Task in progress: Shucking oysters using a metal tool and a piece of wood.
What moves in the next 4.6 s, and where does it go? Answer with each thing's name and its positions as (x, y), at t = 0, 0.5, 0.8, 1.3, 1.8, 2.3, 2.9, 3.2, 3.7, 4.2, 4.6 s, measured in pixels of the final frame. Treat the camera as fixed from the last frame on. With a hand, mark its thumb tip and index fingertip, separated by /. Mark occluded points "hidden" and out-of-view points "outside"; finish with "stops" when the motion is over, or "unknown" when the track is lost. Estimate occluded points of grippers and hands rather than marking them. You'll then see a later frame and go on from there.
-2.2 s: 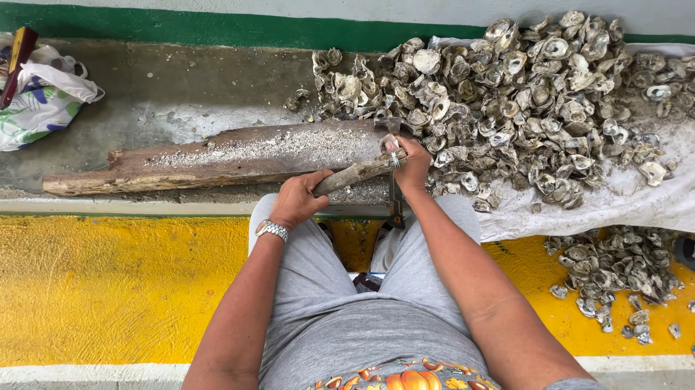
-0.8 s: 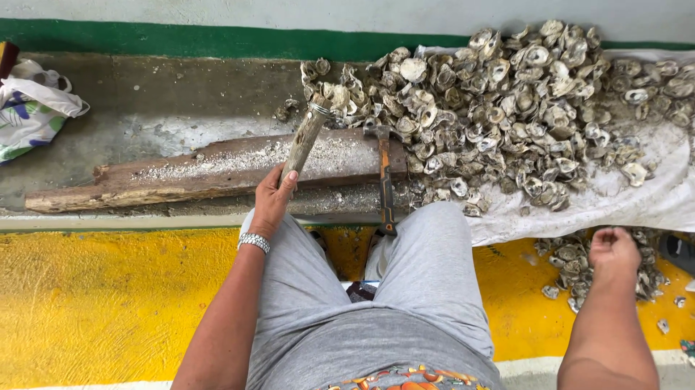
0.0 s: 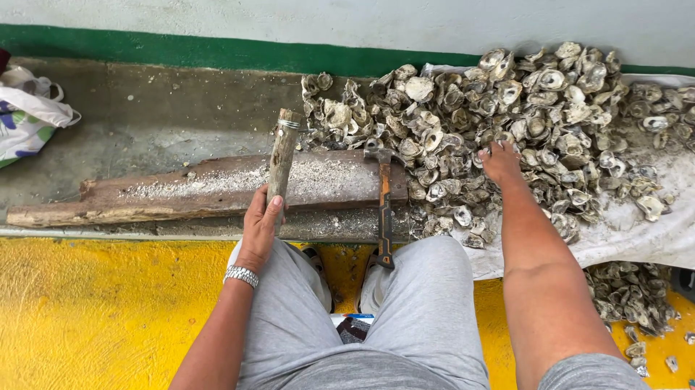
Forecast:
wooden stick with wire-bound metal spike: (280, 165) (283, 163) (280, 165) (311, 180) (317, 193) (319, 197) (317, 192) (331, 207) (312, 191) (311, 188) (308, 186)
orange and black claw hammer: (384, 204) (384, 204) (384, 204) (384, 204) (388, 192) (410, 175) (392, 176) (391, 174) (400, 186) stops
oyster shell: hidden hidden hidden (330, 224) (330, 224) (330, 224) (330, 224) (330, 224) (363, 234) (583, 282) hidden
left hand: (279, 196)/(280, 184) (280, 194)/(283, 183) (280, 195)/(282, 182) (296, 210)/(292, 195) (307, 217)/(297, 204) (309, 218)/(300, 204) (308, 218)/(298, 202) (314, 234)/(305, 210) (305, 222)/(298, 199) (304, 213)/(295, 195) (299, 216)/(292, 198)
right hand: (480, 151)/(494, 142) (481, 147)/(496, 134) (461, 129)/(479, 109) (358, 209)/(367, 185) (376, 219)/(385, 213) (392, 227)/(410, 193) (383, 193)/(386, 189) (390, 176)/(398, 175) (379, 186)/(378, 178) (582, 258)/(575, 252) (547, 250)/(542, 248)

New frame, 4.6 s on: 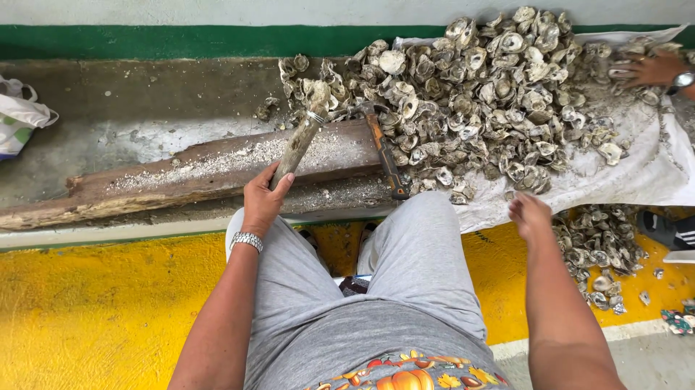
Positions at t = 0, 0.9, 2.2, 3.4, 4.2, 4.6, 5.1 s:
wooden stick with wire-bound metal spike: (296, 147) (285, 134) (307, 150) (309, 151) (306, 152) (309, 151) (318, 159)
orange and black claw hammer: (383, 152) (383, 152) (383, 152) (374, 159) (378, 124) (378, 137) (378, 141)
oyster shell: hidden (461, 88) (325, 139) stops
left hand: (292, 176)/(282, 161) (284, 162)/(277, 151) (304, 172)/(292, 159) (301, 172)/(290, 165) (302, 170)/(288, 161) (302, 174)/(294, 171) (306, 183)/(297, 167)
right hand: (521, 194)/(517, 194) (462, 111)/(481, 91) (353, 158)/(346, 136) (377, 182)/(379, 169) (376, 151)/(380, 136) (368, 144)/(372, 149) (360, 140)/(366, 129)

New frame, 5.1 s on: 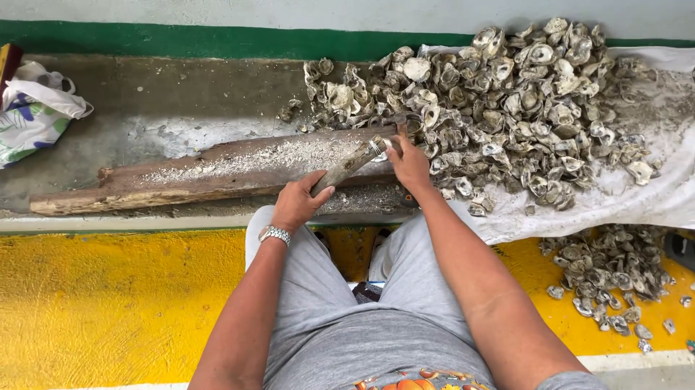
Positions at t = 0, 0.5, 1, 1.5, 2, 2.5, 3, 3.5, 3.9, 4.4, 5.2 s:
wooden stick with wire-bound metal spike: (345, 167) (325, 148) (308, 141) (304, 142) (303, 136) (307, 132) (308, 134) (311, 137) (326, 152) stops
orange and black claw hammer: (405, 152) (402, 157) (402, 157) (402, 157) (402, 157) (402, 157) (402, 157) (402, 157) (394, 149) (400, 151) (379, 169)
oyster shell: (379, 153) (383, 153) (574, 226) hidden hidden hidden hidden hidden hidden hidden hidden
oyster shell: hidden hidden hidden hidden hidden (510, 53) (503, 58) (345, 148) stops
left hand: (333, 190)/(324, 174) (318, 176)/(310, 162) (307, 168)/(302, 157) (311, 170)/(302, 158) (310, 163)/(303, 151) (312, 160)/(302, 148) (315, 165)/(305, 152) (312, 166)/(298, 151) (322, 175)/(310, 163) stops
right hand: (387, 150)/(393, 139) (391, 154)/(390, 146) (585, 232)/(589, 226) (459, 177)/(452, 173) (485, 109)/(481, 107) (505, 73)/(514, 64) (504, 79)/(506, 79) (365, 149)/(363, 136) (388, 156)/(389, 157) (400, 193)/(407, 173) (397, 204)/(402, 180)

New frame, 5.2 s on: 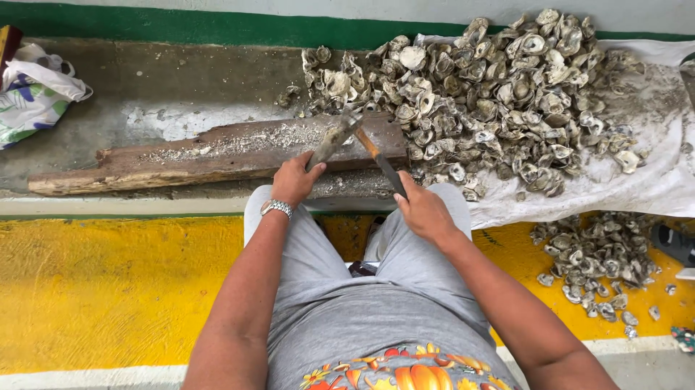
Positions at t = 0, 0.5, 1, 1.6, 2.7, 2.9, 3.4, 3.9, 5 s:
wooden stick with wire-bound metal spike: (330, 143) (326, 139) (310, 129) (303, 129) (294, 133) (298, 130) (305, 127) (301, 129) (313, 121)
orange and black claw hammer: (379, 158) (402, 137) (405, 131) (405, 131) (576, 73) (615, 108) (550, 104) (430, 95) (567, 35)
oyster shell: (345, 139) (345, 139) (348, 130) (574, 198) hidden hidden hidden hidden hidden
large heap of oyster shells: (491, 104) (491, 104) (491, 104) (491, 104) (491, 104) (491, 104) (490, 97) (493, 84) (494, 83)
left hand: (324, 165)/(312, 155) (320, 161)/(307, 146) (308, 157)/(295, 141) (301, 157)/(288, 142) (293, 156)/(281, 148) (297, 153)/(284, 146) (304, 151)/(291, 142) (301, 152)/(288, 143) (310, 145)/(297, 135)
right hand: (397, 194)/(402, 169) (394, 149)/(396, 151) (358, 140)/(355, 110) (571, 202)/(583, 198) (560, 99)/(578, 82) (606, 106)/(613, 108) (536, 110)/(539, 108) (422, 119)/(434, 100) (553, 54)/(582, 43)

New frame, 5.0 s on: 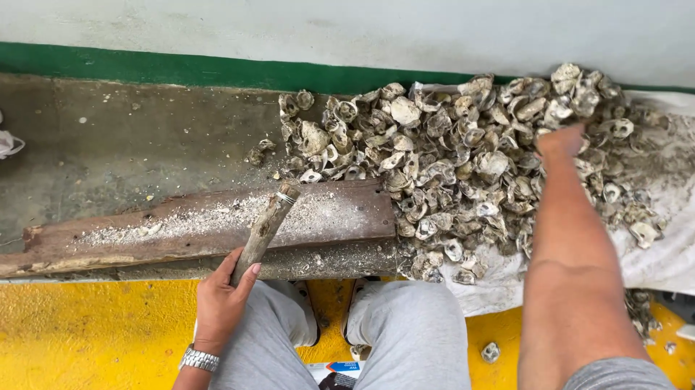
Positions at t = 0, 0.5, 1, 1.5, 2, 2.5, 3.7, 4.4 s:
wooden stick with wire-bound metal spike: (264, 231) (258, 235) (250, 244) (255, 230) (257, 231) (252, 240) (252, 243) (258, 241)
orange and black claw hammer: (576, 121) (531, 171) (424, 178) (573, 143) (497, 157) (429, 163) (441, 190) (466, 181)
large heap of oyster shells: (489, 168) (481, 176) (483, 194) (481, 169) (482, 177) (486, 194) (486, 194) (476, 185)
left hand: (257, 267)/(244, 247) (254, 271)/(241, 251) (245, 280)/(231, 262) (249, 269)/(236, 251) (248, 274)/(236, 253) (247, 281)/(233, 261) (247, 282)/(233, 262) (252, 279)/(237, 257)
right hand: (558, 141)/(591, 131) (501, 188)/(540, 173) (417, 220)/(433, 191) (556, 147)/(568, 140) (469, 180)/(509, 161) (413, 205)/(440, 170) (437, 232)/(454, 196) (450, 211)/(462, 188)

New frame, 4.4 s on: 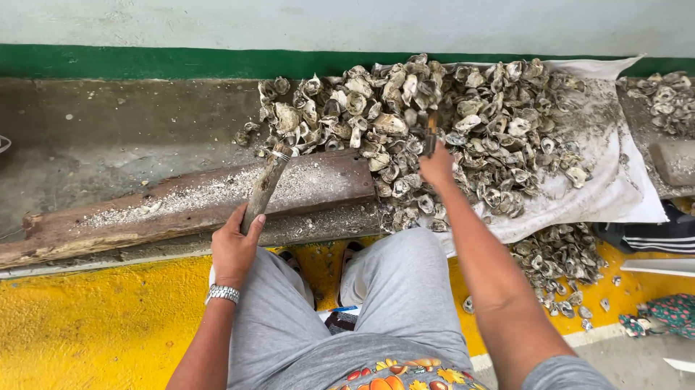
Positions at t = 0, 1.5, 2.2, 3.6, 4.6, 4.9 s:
wooden stick with wire-bound metal spike: (265, 186) (266, 186) (267, 195) (284, 189) (291, 198) (296, 193)
orange and black claw hammer: (431, 132) (419, 109) (449, 158) (451, 163) (446, 169) (459, 163)
oyster shell: hidden hidden hidden (379, 157) (324, 189) (324, 189)
left hand: (263, 217)/(248, 203) (264, 219)/(248, 205) (265, 222)/(249, 208) (276, 221)/(264, 207) (283, 222)/(271, 207) (288, 221)/(275, 207)
right hand: (421, 160)/(429, 142) (417, 140)/(427, 116) (442, 181)/(448, 166) (388, 153)/(384, 149) (429, 195)/(451, 195) (451, 189)/(458, 197)

